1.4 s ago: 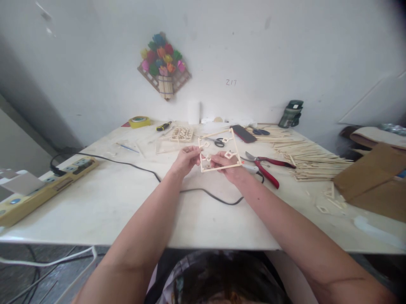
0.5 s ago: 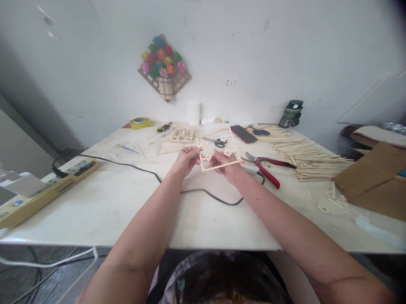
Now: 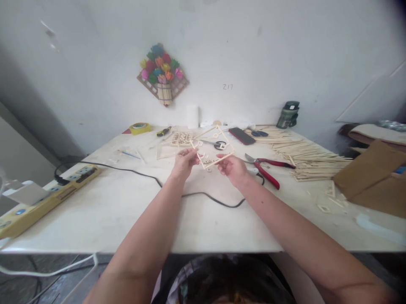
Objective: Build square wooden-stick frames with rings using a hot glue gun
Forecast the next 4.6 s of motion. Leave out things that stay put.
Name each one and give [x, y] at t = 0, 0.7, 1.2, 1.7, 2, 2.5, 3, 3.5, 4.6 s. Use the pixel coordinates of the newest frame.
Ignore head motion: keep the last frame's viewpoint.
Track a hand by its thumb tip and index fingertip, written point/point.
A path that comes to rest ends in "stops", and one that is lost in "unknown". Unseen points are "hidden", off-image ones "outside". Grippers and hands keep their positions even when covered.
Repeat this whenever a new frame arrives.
left hand: [198, 150]/[197, 153] [199, 148]/[196, 152] [203, 150]/[199, 154] [209, 155]/[207, 154] stops
right hand: [223, 157]/[219, 156] [220, 144]/[214, 152] [215, 145]/[213, 149] [216, 146]/[215, 150] [215, 149]/[216, 150] stops

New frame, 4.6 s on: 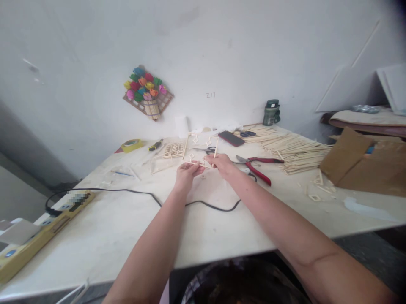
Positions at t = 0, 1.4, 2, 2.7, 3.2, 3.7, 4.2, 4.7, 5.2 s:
square wooden-stick frame with small corner rings: [200, 149] [200, 151] [202, 151] [202, 151] [201, 151] [199, 152] [204, 157] [205, 160] [202, 164]
left hand: [199, 163]/[199, 164] [199, 163]/[199, 164] [201, 164]/[200, 164] [201, 164]/[200, 165] [201, 164]/[199, 165] [199, 163]/[198, 166] [199, 166]/[199, 165] [197, 164]/[195, 164] [197, 166]/[190, 160]
right hand: [204, 158]/[206, 159] [209, 155]/[207, 155] [208, 159]/[206, 158] [207, 159]/[206, 158] [207, 160]/[206, 159] [213, 152]/[212, 149] [220, 145]/[220, 152] [216, 154]/[217, 158] [210, 162]/[214, 163]

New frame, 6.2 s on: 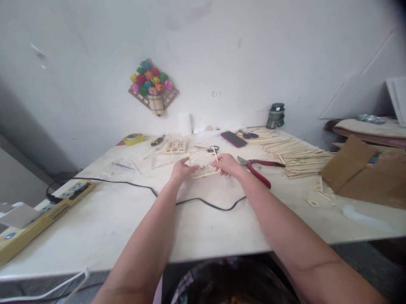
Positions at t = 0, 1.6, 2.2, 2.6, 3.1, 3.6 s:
left hand: [199, 167]/[188, 158] [198, 163]/[187, 155] [199, 165]/[187, 156] [200, 167]/[188, 155] [197, 163]/[186, 152] [192, 155]/[191, 163]
right hand: [207, 164]/[214, 165] [208, 161]/[214, 163] [207, 161]/[214, 163] [208, 163]/[214, 163] [213, 158]/[216, 163] [215, 156]/[217, 160]

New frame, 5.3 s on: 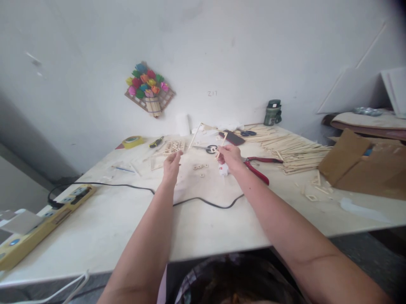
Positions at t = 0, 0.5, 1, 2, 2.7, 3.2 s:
square wooden-stick frame with small corner rings: [207, 143] [205, 146] [201, 152] [203, 154] [207, 145] [209, 144]
right hand: [218, 147]/[218, 152] [217, 149]/[217, 155] [213, 154]/[214, 159] [212, 157]/[213, 161] [218, 150]/[218, 154] [219, 150]/[220, 155]

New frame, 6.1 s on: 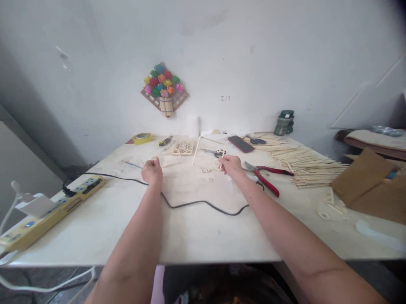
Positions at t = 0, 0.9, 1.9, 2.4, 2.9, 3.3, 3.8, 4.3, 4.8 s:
square wooden-stick frame with small corner rings: [209, 154] [186, 160] [186, 164] [188, 170] stops
left hand: [156, 158]/[156, 163] [152, 160]/[151, 164] [157, 156]/[160, 163] [175, 155]/[173, 161] [190, 161]/[190, 166] [183, 157]/[182, 161] [190, 160]/[194, 163] [191, 157]/[200, 162] [187, 158]/[186, 162]
right hand: [221, 160]/[220, 164] [199, 162]/[199, 163] [197, 163]/[199, 161] [176, 174]/[167, 168] [187, 156]/[187, 158] [194, 155]/[194, 157] [190, 158]/[188, 160] [195, 160]/[192, 158] [198, 156]/[197, 159]

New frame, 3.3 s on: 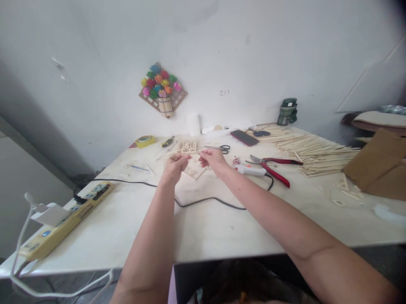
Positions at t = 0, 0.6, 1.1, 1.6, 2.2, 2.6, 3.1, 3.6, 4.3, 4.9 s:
left hand: [189, 156]/[188, 160] [196, 158]/[200, 160] [197, 155]/[206, 159] [192, 156]/[192, 160] unknown
right hand: [199, 153]/[199, 155] [196, 156]/[194, 158] [201, 158]/[198, 156] [203, 153]/[203, 156] [203, 149]/[204, 158] [200, 154]/[199, 161] [205, 152]/[203, 157] [209, 150]/[213, 158] [205, 159]/[204, 155] [201, 157]/[201, 161]

